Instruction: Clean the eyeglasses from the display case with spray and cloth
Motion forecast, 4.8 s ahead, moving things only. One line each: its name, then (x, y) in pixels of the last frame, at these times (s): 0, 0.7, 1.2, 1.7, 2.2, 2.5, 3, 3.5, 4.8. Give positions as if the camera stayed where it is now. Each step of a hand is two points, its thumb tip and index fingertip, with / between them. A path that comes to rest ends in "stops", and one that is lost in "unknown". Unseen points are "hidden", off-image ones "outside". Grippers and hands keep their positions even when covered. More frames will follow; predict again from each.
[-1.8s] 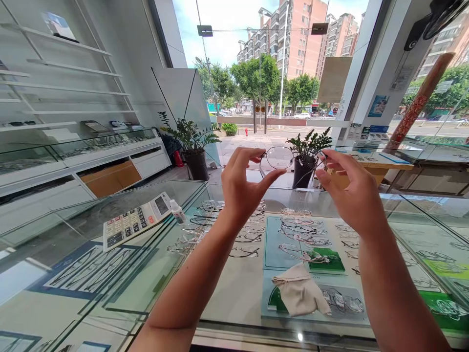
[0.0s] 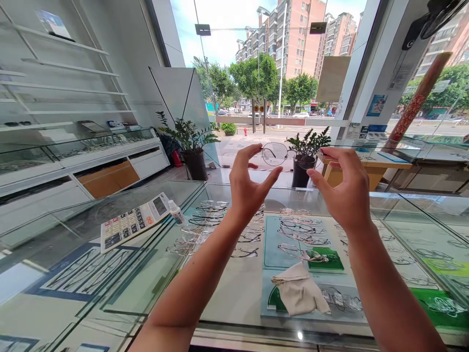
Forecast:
dark round wire-frame eyeglasses: (290, 154) (286, 157) (287, 159) (288, 158) (288, 160) (286, 161) (292, 170) (296, 179) (285, 171)
left hand: (280, 169)/(263, 147) (278, 167)/(255, 148) (280, 168)/(258, 151) (280, 168)/(257, 150) (279, 170)/(261, 151) (280, 171)/(263, 151) (292, 180)/(284, 156) (292, 185)/(286, 154) (289, 173)/(284, 180)
right hand: (312, 170)/(317, 152) (318, 164)/(315, 152) (321, 161)/(317, 159) (320, 161)/(318, 157) (319, 166)/(315, 161) (322, 165)/(315, 160) (303, 176)/(300, 174) (300, 178)/(298, 181) (292, 180)/(286, 176)

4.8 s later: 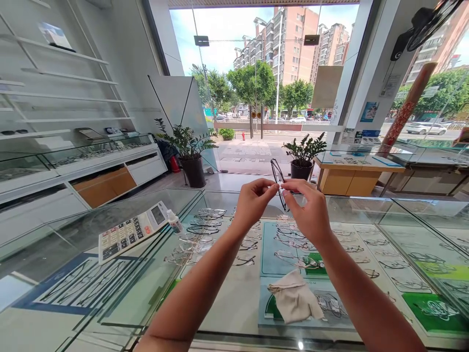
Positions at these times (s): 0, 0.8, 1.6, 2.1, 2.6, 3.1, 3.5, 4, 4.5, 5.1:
dark round wire-frame eyeglasses: (279, 184) (258, 192) (253, 204) stops
thin rose-gold eyeglasses: (192, 246) (192, 246) (192, 246) (192, 246) (192, 246) (192, 263) (265, 214) (278, 221) stops
left hand: (283, 185)/(279, 191) (251, 193)/(252, 193) (253, 201)/(252, 196) (230, 208)/(227, 211) (182, 263)/(189, 262) (184, 266)/(184, 269) (265, 215)/(261, 217) (277, 224)/(276, 226) stops
right hand: (286, 192)/(280, 189) (316, 210)/(329, 222) (313, 212)/(325, 223) unknown

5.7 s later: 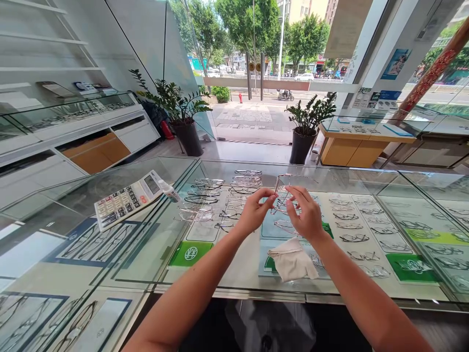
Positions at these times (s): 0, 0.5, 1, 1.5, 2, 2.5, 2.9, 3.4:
thin rose-gold eyeglasses: (280, 193) (263, 188) (276, 192) (288, 189) (294, 187) (294, 188) (297, 185) (293, 187)
small white spray bottle: (170, 192) (170, 192) (170, 192) (170, 192) (168, 190) (166, 188) (160, 174) (245, 192)
left hand: (277, 196)/(277, 198) (260, 184)/(260, 185) (276, 196)/(276, 198) (261, 186)/(264, 186) (174, 180)/(150, 180) (178, 194)/(169, 191) (173, 175)/(167, 174) (238, 174)/(251, 197)
right hand: (289, 201)/(284, 188) (294, 198)/(289, 194) (275, 208)/(275, 193) (279, 206)/(277, 195) (283, 204)/(281, 195) (284, 203)/(281, 195) (288, 199)/(285, 190) (290, 198)/(284, 191)

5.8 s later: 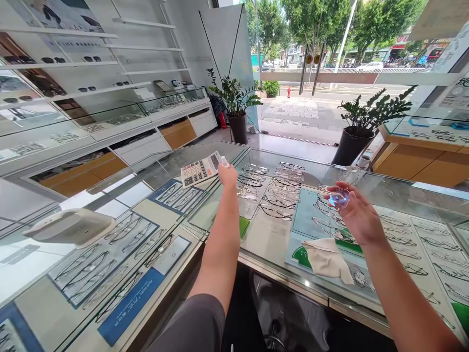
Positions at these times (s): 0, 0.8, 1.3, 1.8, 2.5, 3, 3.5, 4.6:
thin rose-gold eyeglasses: (344, 189) (343, 189) (357, 183) (361, 181) (361, 181) (355, 184) (351, 183) (337, 190)
beige cleaning cloth: (328, 259) (328, 259) (328, 259) (324, 255) (320, 207) (313, 201) (320, 204) (310, 199)
left hand: (232, 163)/(228, 164) (229, 166)/(218, 161) (315, 198)/(310, 201) (308, 244)/(312, 240) (322, 197)/(315, 201) (323, 190)/(310, 193) (326, 189)/(312, 191) (319, 184)/(315, 186)
right hand: (351, 192)/(337, 185) (352, 191)/(338, 184) (367, 184)/(352, 177) (371, 183)/(357, 175) (370, 185)/(355, 177) (364, 188)/(349, 180) (357, 190)/(342, 183) (346, 195)/(328, 194)

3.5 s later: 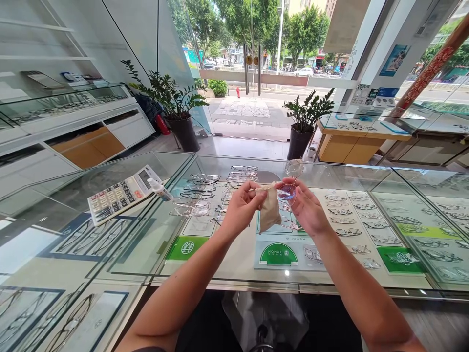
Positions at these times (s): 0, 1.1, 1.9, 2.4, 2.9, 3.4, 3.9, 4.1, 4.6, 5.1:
thin rose-gold eyeglasses: (291, 181) (280, 190) (281, 193) (286, 187) (284, 190) (285, 192) (284, 191) stops
beige cleaning cloth: (269, 207) (259, 205) (263, 205) (270, 201) (274, 206) (274, 217) (275, 214) (274, 212) (271, 213) (270, 211)
left hand: (270, 191)/(261, 195) (263, 188)/(262, 190) (265, 187)/(261, 194) (266, 190)/(261, 196) (271, 193)/(264, 201) (277, 202)/(276, 200) (280, 210)/(273, 195) (281, 210)/(273, 199) (279, 203)/(278, 194) (281, 206)/(284, 200)
right hand: (296, 187)/(284, 182) (288, 194)/(274, 196) (287, 193)/(273, 194) (288, 192)/(278, 189) (285, 194)/(275, 193) (284, 193)/(274, 192) (285, 193)/(276, 194) stops

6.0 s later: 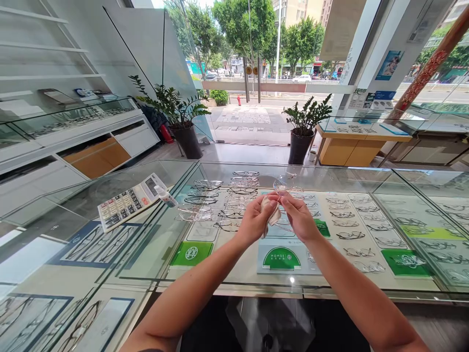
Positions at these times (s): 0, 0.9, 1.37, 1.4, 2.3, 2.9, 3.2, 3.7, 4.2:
thin rose-gold eyeglasses: (279, 195) (303, 146) (298, 150) (297, 150) (296, 148) (296, 148) (293, 146) (289, 146) (298, 149)
beige cleaning cloth: (270, 211) (293, 170) (291, 178) (290, 178) (290, 172) (285, 175) (284, 172) (281, 172) (289, 177)
left hand: (277, 201)/(281, 199) (312, 165)/(302, 163) (294, 158)/(295, 174) (295, 158)/(295, 174) (302, 171)/(302, 159) (303, 174)/(300, 161) (304, 168)/(298, 159) (294, 157)/(291, 157) (293, 159)/(291, 179)
right hand: (282, 198)/(270, 200) (305, 146)/(300, 147) (299, 154)/(295, 152) (299, 154)/(295, 152) (299, 148)/(295, 150) (299, 148)/(293, 152) (297, 148)/(288, 154) (296, 155)/(285, 156) (300, 154)/(294, 158)

